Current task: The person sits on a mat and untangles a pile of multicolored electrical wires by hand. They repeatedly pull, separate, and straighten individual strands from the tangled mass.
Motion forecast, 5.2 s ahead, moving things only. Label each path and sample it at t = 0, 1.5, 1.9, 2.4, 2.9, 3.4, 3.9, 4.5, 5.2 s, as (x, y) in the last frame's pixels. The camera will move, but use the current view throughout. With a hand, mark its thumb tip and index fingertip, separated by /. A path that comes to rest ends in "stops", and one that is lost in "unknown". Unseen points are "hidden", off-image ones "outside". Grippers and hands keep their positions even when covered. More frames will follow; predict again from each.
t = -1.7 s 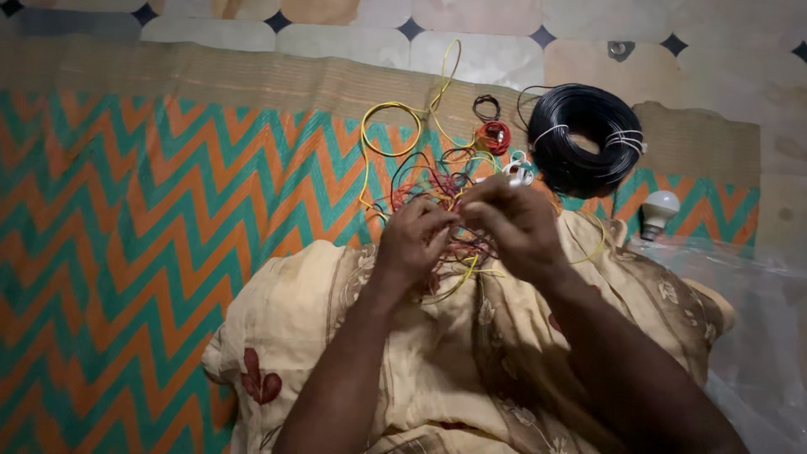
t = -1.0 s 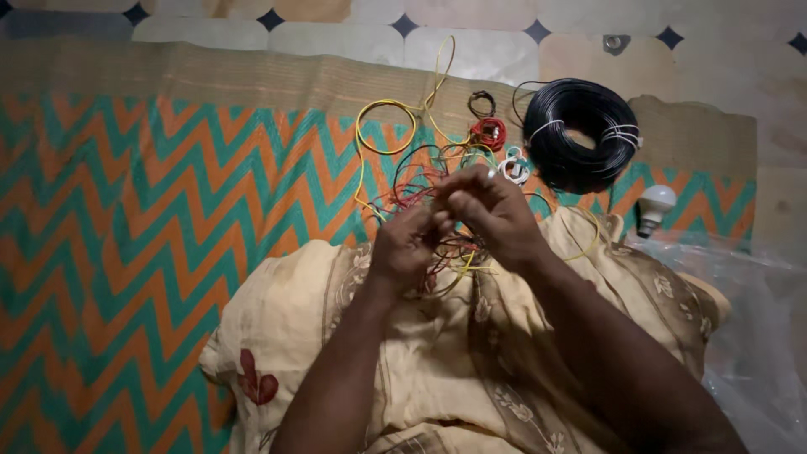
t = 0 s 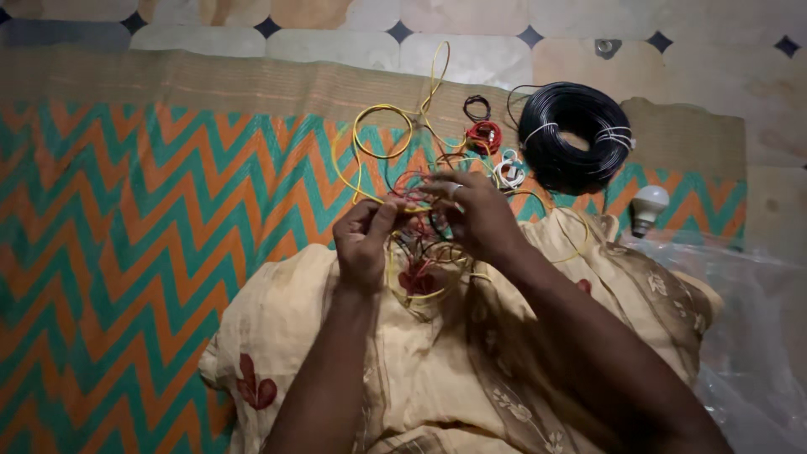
tangle of multicolored wires: (425, 227) (418, 214) (422, 214) (424, 213) (432, 210) (427, 198) (429, 203) (441, 199) (433, 208)
long yellow wire: (410, 209) (519, 180) (611, 186) (598, 185) (573, 228) (424, 259) (425, 262) (466, 234) (457, 235)
left hand: (389, 203)/(401, 205) (382, 198)/(378, 189) (384, 191)/(363, 176) (388, 200)/(359, 164) (418, 200)/(422, 197) (406, 202)/(431, 194) (455, 258)/(461, 250) (423, 215)/(419, 193) (404, 198)/(407, 199)
right hand: (439, 211)/(422, 185) (577, 143)/(564, 155) (770, 139)/(732, 160) (701, 119)/(681, 134) (600, 157)/(583, 181) (458, 324)/(469, 316) (470, 198)/(468, 220) (531, 203)/(532, 188) (518, 227)/(495, 207)

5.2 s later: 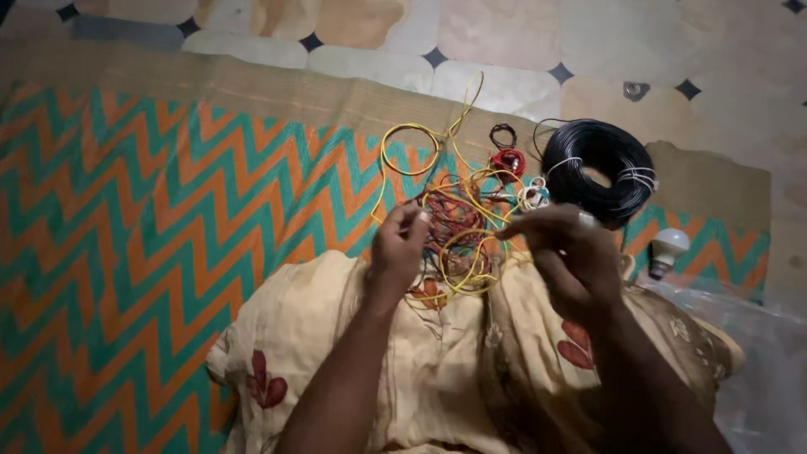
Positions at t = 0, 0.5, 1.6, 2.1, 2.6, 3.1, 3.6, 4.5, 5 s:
tangle of multicolored wires: (454, 224) (449, 218) (445, 210) (444, 209) (456, 211) (461, 220) (456, 216) (439, 214) (433, 222)
long yellow wire: (479, 252) (464, 234) (462, 260) (459, 263) (491, 260) (485, 255) (482, 251) (438, 258) (462, 279)
left hand: (427, 212)/(429, 213) (449, 246)/(467, 241) (432, 215)/(451, 215) (452, 247)/(448, 242) (470, 267)/(472, 258) (435, 231)/(441, 228) (432, 216)/(442, 232) (439, 251)/(436, 266) (446, 319)/(436, 330)
right hand: (541, 250)/(520, 228) (481, 227)/(469, 226) (495, 281)/(479, 274) (467, 271)/(448, 239) (498, 213)/(486, 221) (527, 214)/(506, 214) (522, 235)/(504, 227) (451, 262)/(444, 227) (455, 245)/(444, 223)

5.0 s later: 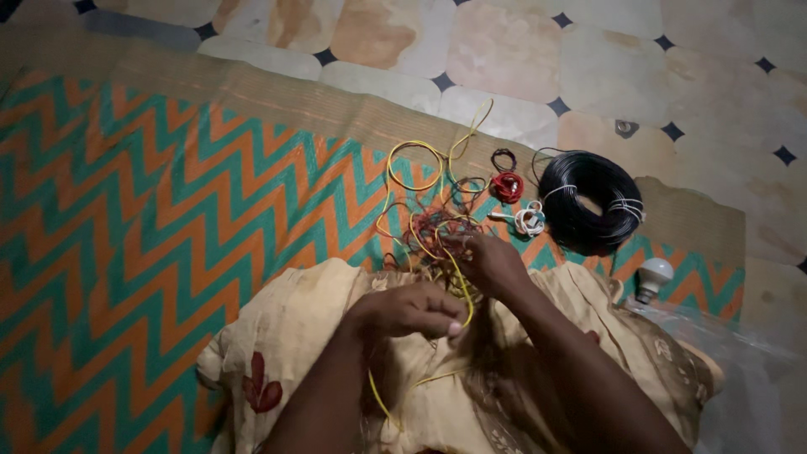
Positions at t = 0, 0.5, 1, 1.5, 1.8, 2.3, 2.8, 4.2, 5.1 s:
long yellow wire: (464, 293) (474, 287) (460, 269) (489, 266) (472, 279) (440, 306) (427, 301) (469, 278) (485, 261)
left hand: (451, 329)/(441, 340) (461, 319)/(463, 330) (441, 247)/(451, 268) (451, 263)/(454, 262) (447, 260)/(449, 260) (438, 238)/(450, 251) (447, 258)/(454, 265) (461, 319)/(463, 326) (424, 229)/(436, 222)
right hand: (456, 261)/(446, 239) (469, 261)/(457, 251) (482, 256)/(470, 242) (480, 244)/(467, 246) (490, 266)/(480, 261) (441, 391)/(437, 388) (444, 409)/(408, 383) (461, 250)/(456, 251) (438, 287)/(427, 276)

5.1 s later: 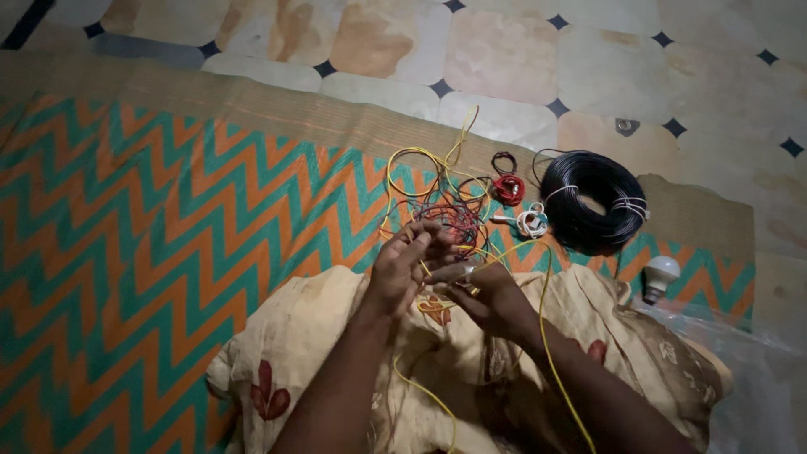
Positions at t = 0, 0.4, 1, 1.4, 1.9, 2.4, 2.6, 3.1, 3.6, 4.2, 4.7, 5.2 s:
long yellow wire: (485, 265) (460, 302) (457, 295) (460, 295) (471, 265) (457, 283) (454, 285) (468, 276) (452, 286) (448, 290) (468, 280) (469, 266)
left hand: (425, 234)/(436, 227) (412, 231)/(429, 225) (439, 255)/(444, 247) (447, 251)/(453, 254) (428, 243)/(434, 251) (438, 249)/(443, 253) (440, 251)/(446, 255) (424, 240)/(429, 245) (440, 246)/(440, 247) (431, 241)/(433, 246) (454, 261)/(468, 261) (443, 258)/(454, 281)
right hand: (440, 292)/(428, 281) (491, 270)/(484, 247) (458, 262)/(459, 238) (470, 253)/(465, 247) (493, 235)/(494, 232) (459, 259)/(459, 245) (461, 263)/(462, 253) (491, 235)/(494, 233) (461, 254)/(456, 253) (454, 263)/(452, 245) (491, 250)/(481, 246) (494, 235)/(498, 229)

